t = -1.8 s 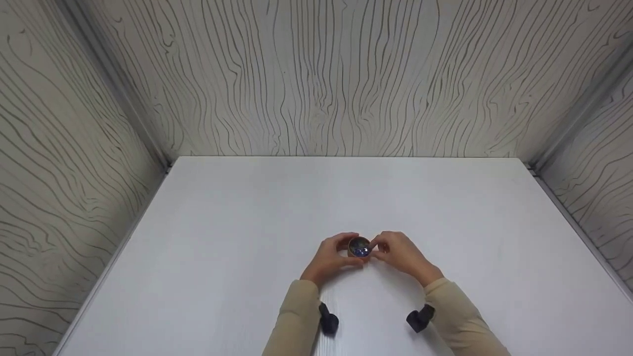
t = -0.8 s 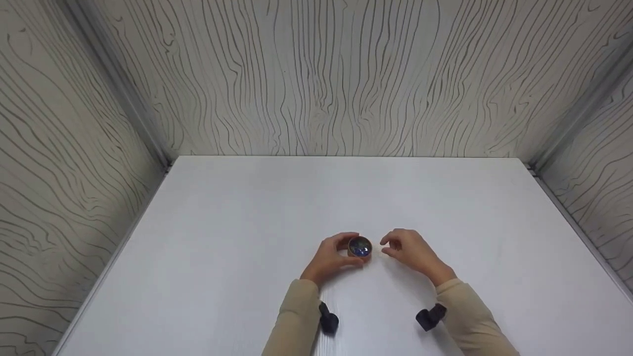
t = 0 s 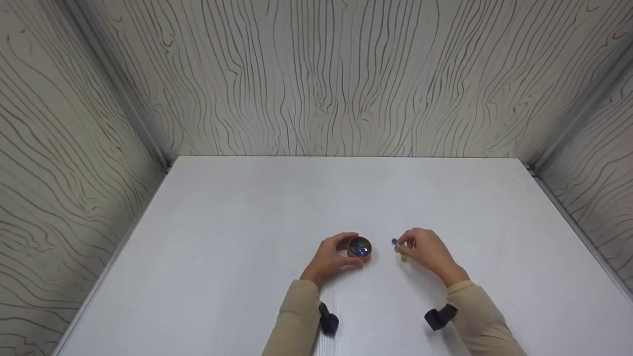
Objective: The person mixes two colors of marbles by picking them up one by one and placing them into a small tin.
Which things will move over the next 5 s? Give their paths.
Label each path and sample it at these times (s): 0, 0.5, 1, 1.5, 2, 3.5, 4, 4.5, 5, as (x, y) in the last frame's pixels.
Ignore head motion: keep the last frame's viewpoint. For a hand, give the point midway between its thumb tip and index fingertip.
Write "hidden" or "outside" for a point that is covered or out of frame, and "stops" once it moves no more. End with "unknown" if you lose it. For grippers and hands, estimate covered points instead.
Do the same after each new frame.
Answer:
light green glass marble: (404, 259) (404, 259) (404, 259) (403, 259) (403, 259) (400, 254) (396, 250) (391, 248) (384, 248)
right hand: (405, 256) (412, 260) (414, 267) (413, 268) (413, 269) (409, 265) (405, 261) (398, 257) (392, 257)

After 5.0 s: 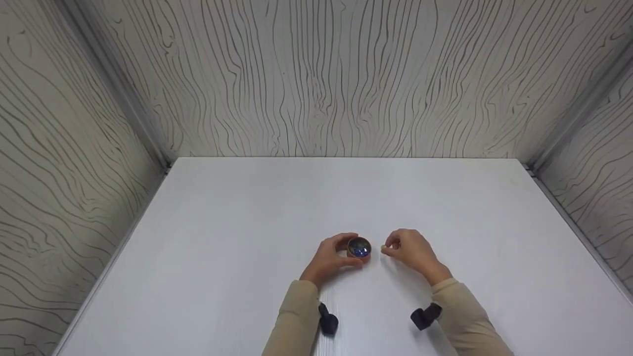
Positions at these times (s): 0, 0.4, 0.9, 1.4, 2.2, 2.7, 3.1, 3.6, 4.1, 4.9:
light green glass marble: (384, 248) (381, 247) (375, 247) (371, 249) (367, 248) (366, 248) (361, 254) stops
right hand: (392, 258) (389, 257) (384, 257) (379, 258) (376, 259) (374, 259) (375, 259) (379, 259) (387, 253) (401, 252)

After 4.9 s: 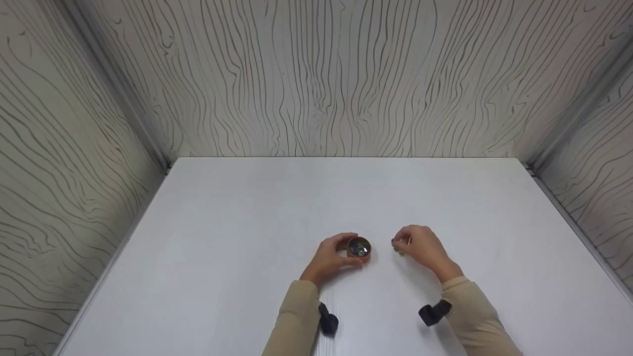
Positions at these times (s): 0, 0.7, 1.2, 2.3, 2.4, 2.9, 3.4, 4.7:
right hand: (401, 252) (409, 257) (412, 262) (410, 263) (411, 263) (411, 264) (411, 264) (406, 259)

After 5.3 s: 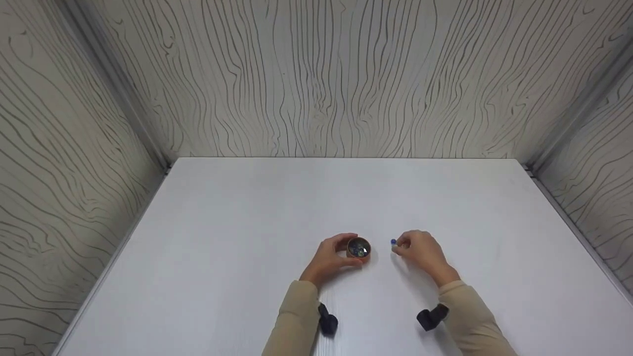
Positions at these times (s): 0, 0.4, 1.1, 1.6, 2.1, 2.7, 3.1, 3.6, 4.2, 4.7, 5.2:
light green glass marble: (395, 247) (391, 246) (384, 244) (380, 244) (375, 245) (371, 246) (369, 246) (368, 246) (365, 252) stops
right hand: (403, 257) (399, 255) (394, 254) (389, 253) (383, 253) (380, 254) (377, 256) (375, 255) (376, 256) stops

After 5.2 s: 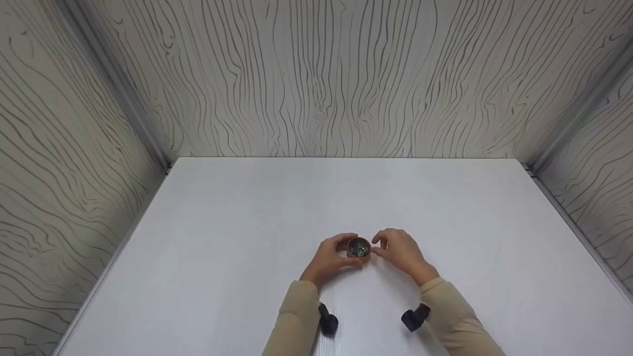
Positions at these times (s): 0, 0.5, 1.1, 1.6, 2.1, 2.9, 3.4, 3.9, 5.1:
right hand: (380, 255) (386, 253) (397, 248) (406, 246) (411, 248) (413, 254) stops

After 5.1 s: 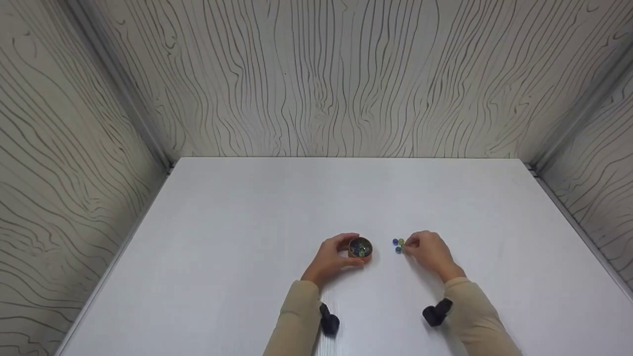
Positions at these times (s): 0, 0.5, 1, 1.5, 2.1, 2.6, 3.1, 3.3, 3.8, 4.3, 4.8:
light green glass marble: (405, 247) (405, 247) (405, 246) (405, 245) (399, 244) (393, 242) (385, 242) (383, 242) (379, 244) (375, 244) (370, 245)
right hand: (413, 258) (415, 256) (414, 256) (413, 255) (407, 252) (401, 251) (395, 252) (392, 252) (389, 253) (386, 253) (379, 253)

